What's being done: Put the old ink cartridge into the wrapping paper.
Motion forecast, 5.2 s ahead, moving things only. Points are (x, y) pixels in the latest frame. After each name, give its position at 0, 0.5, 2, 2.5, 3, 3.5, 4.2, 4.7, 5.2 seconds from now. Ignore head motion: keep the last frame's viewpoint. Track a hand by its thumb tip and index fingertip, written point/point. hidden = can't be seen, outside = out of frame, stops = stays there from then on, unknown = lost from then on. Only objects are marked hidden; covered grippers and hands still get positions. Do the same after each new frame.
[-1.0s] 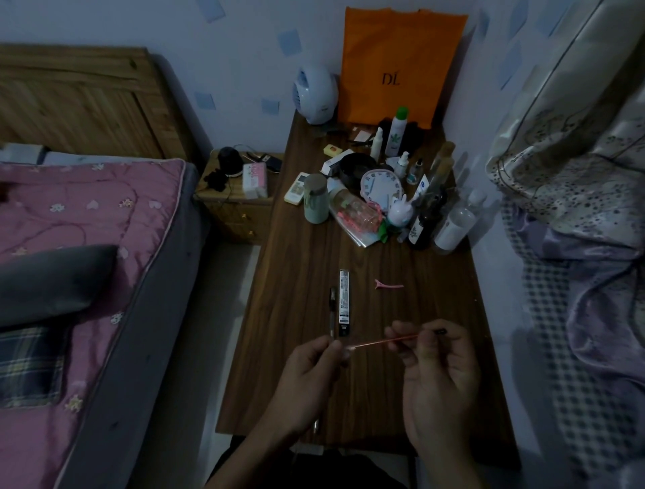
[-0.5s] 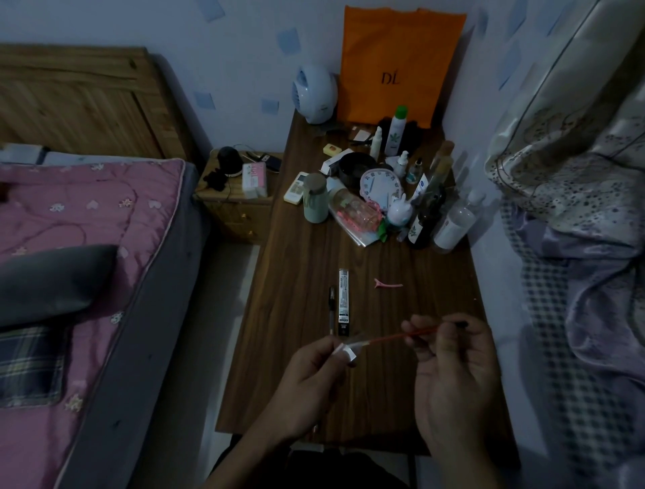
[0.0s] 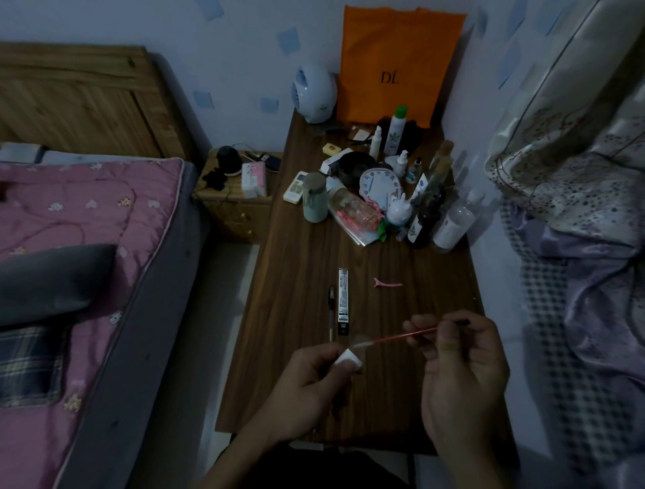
long white refill wrapper with barcode and red end: (343, 363) (344, 368) (345, 363) (354, 365) (358, 360) (362, 356) (361, 363) (355, 380) (355, 393)
left hand: (356, 358)/(360, 374) (356, 362)/(356, 378) (359, 357)/(364, 372) (356, 367)/(361, 386) (359, 360)/(363, 380) (362, 357)/(364, 377) (365, 354)/(364, 381) (360, 351)/(372, 379) (364, 369)/(368, 395)
right hand: (447, 324)/(443, 313) (442, 320)/(435, 313) (362, 357)/(356, 359) (379, 344)/(388, 318) (380, 338)/(365, 343) (394, 330)/(391, 318) (370, 349)/(370, 336) (365, 358)/(359, 350) (371, 358)/(369, 351)

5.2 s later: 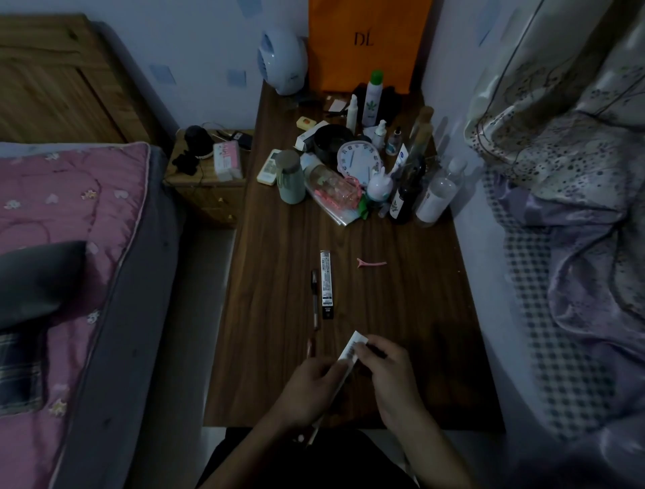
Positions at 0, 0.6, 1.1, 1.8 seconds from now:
long white refill wrapper with barcode and red end: (339, 381) (354, 379) (344, 383) (345, 383)
left hand: (347, 357)/(352, 383) (315, 366)/(317, 377) (296, 368)/(301, 377) (280, 365)/(283, 376)
right hand: (354, 344)/(352, 337) (354, 339)/(355, 332) (344, 347)/(348, 346) (355, 350)/(354, 350)

